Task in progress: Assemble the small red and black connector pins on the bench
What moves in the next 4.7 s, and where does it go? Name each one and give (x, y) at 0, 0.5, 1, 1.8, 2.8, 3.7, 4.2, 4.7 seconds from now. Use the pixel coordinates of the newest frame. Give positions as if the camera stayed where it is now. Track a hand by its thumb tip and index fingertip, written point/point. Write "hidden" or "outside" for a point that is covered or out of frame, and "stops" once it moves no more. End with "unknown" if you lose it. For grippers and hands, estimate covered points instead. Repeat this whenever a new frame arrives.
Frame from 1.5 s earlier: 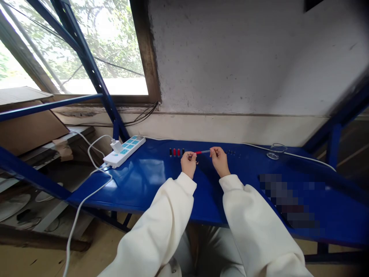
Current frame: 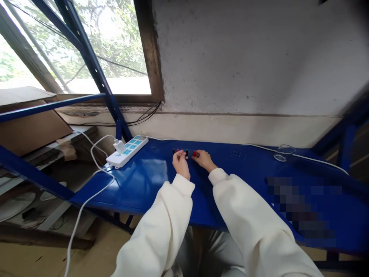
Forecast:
red connector pin: (195, 154) (193, 154) (193, 152) (193, 152) (193, 152) (196, 154) (198, 155) (206, 157)
left hand: (183, 154)/(184, 152) (184, 155)/(184, 153) (198, 156)/(200, 161) (199, 157)/(200, 162) (200, 157)/(201, 163) (195, 156)/(193, 146) (196, 154)/(197, 152) (204, 156)/(204, 155)
right hand: (193, 157)/(194, 157) (192, 158)/(193, 157) (209, 159)/(207, 159) (209, 162)/(206, 163) (209, 161)/(207, 163) (207, 163)/(205, 164) (209, 158)/(208, 160) (212, 156)/(211, 165)

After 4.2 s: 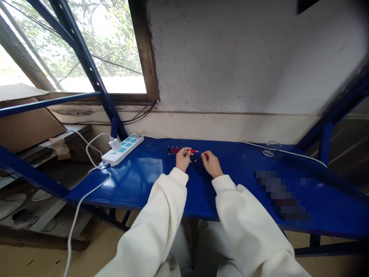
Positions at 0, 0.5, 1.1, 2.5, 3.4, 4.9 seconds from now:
red connector pin: (192, 152) (199, 154) (195, 154) (199, 155) (208, 145) (207, 145)
clear plastic sleeve: (197, 152) (199, 150) (201, 148) hidden hidden (211, 145)
left hand: (191, 151)/(192, 149) (198, 152)/(198, 152) (193, 148)/(192, 154) (192, 150)/(195, 155) (200, 158)/(202, 163) (187, 155)/(180, 142)
right hand: (203, 155)/(202, 156) (205, 152)/(204, 161) (207, 150)/(204, 156) (196, 157)/(201, 160) (207, 147)/(208, 147) (210, 151)/(213, 147)

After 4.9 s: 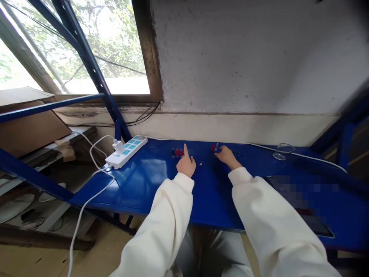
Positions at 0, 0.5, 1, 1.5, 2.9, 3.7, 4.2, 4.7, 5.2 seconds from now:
black connector pin: hidden (188, 154) (204, 157) (205, 157) (203, 162) (215, 153) stops
clear plastic sleeve: hidden hidden hidden hidden (209, 164) hidden hidden (217, 153) (217, 151)
left hand: (192, 158)/(184, 145) (188, 154)/(190, 151) (203, 154)/(202, 154) (203, 154)/(203, 154) (203, 157)/(203, 159) (204, 162)/(206, 162) (206, 164)/(208, 164) (205, 164)/(208, 164) (202, 163)/(204, 161)
right hand: (215, 153)/(219, 149) (209, 157)/(210, 156) (211, 154)/(211, 164) (212, 155)/(212, 165) (202, 166)/(203, 166) (214, 154)/(216, 155) stops

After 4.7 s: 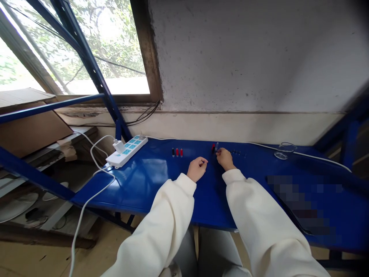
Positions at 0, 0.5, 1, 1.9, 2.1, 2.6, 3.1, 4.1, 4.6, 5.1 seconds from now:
red connector pin: (182, 152) (182, 152) (189, 154) (203, 157) (203, 155) (195, 153) (193, 153) (198, 156) (211, 153) (213, 153)
clear plastic sleeve: hidden hidden hidden hidden (207, 155) (202, 155) (219, 156) stops
left hand: (205, 163)/(208, 164) (203, 163)/(204, 160) (187, 156)/(180, 146) (203, 155)/(202, 154) (200, 153)/(201, 154) (201, 154)/(198, 154) (199, 153)/(196, 155) (203, 157)/(201, 158) (213, 156)/(212, 156) (214, 156)/(213, 156)
right hand: (218, 154)/(217, 152) (216, 153)/(217, 153) (217, 155)/(219, 156) (209, 153)/(209, 162) (209, 154)/(208, 161) (205, 158)/(205, 157) (218, 159)/(219, 159) (218, 156)/(219, 158) (220, 159)/(222, 158) (220, 159)/(222, 161)

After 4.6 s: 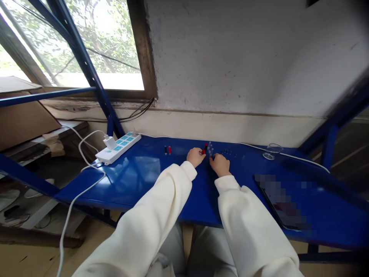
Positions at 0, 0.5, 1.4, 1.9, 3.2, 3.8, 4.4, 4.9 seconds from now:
red connector pin: (170, 150) (170, 150) hidden hidden (192, 154) (191, 153) (186, 152) (189, 156)
clear plastic sleeve: hidden hidden hidden hidden (197, 155) (196, 156) (201, 159) (211, 156)
left hand: (205, 155)/(204, 155) (206, 155)/(205, 155) (178, 155)/(171, 142) (175, 152)/(171, 144) (190, 152)/(191, 152) (193, 155)/(193, 153) (189, 152)/(188, 154) (193, 155)/(190, 157)
right hand: (211, 158)/(214, 157) (211, 158)/(214, 160) (201, 160)/(205, 167) (196, 161)/(201, 170) (199, 155)/(198, 156) (197, 158)/(195, 156) (204, 163)/(205, 164) (212, 159)/(213, 160)

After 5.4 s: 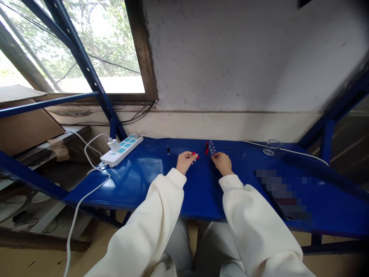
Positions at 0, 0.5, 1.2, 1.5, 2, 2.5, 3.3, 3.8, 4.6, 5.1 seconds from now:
red connector pin: (194, 155) (207, 152) (207, 154) (207, 154) (207, 154) (207, 154) (207, 154) (207, 154) hidden hidden
black connector pin: (168, 149) (168, 149) (168, 149) (168, 149) (181, 148) (190, 151) (189, 150) (189, 152) (181, 149) (206, 156)
clear plastic sleeve: (168, 154) (168, 154) (168, 154) (175, 153) (186, 151) (194, 153) (193, 154) (193, 155) (198, 154) (214, 157)
left hand: (199, 155)/(197, 157) (209, 155)/(207, 155) (195, 150)/(186, 140) (175, 148)/(158, 147) (184, 148)/(183, 148) (194, 153)/(194, 151) (191, 151)/(191, 149) (188, 149)/(188, 149) (186, 148)/(186, 148) (210, 158)/(208, 158)
right hand: (212, 157)/(213, 157) (213, 157)/(214, 158) (211, 160)/(214, 164) (195, 162)/(202, 172) (197, 158)/(197, 164) (198, 157)/(197, 161) (197, 157)/(196, 157) (196, 158)/(196, 157) (201, 159)/(200, 159) (214, 161)/(215, 161)

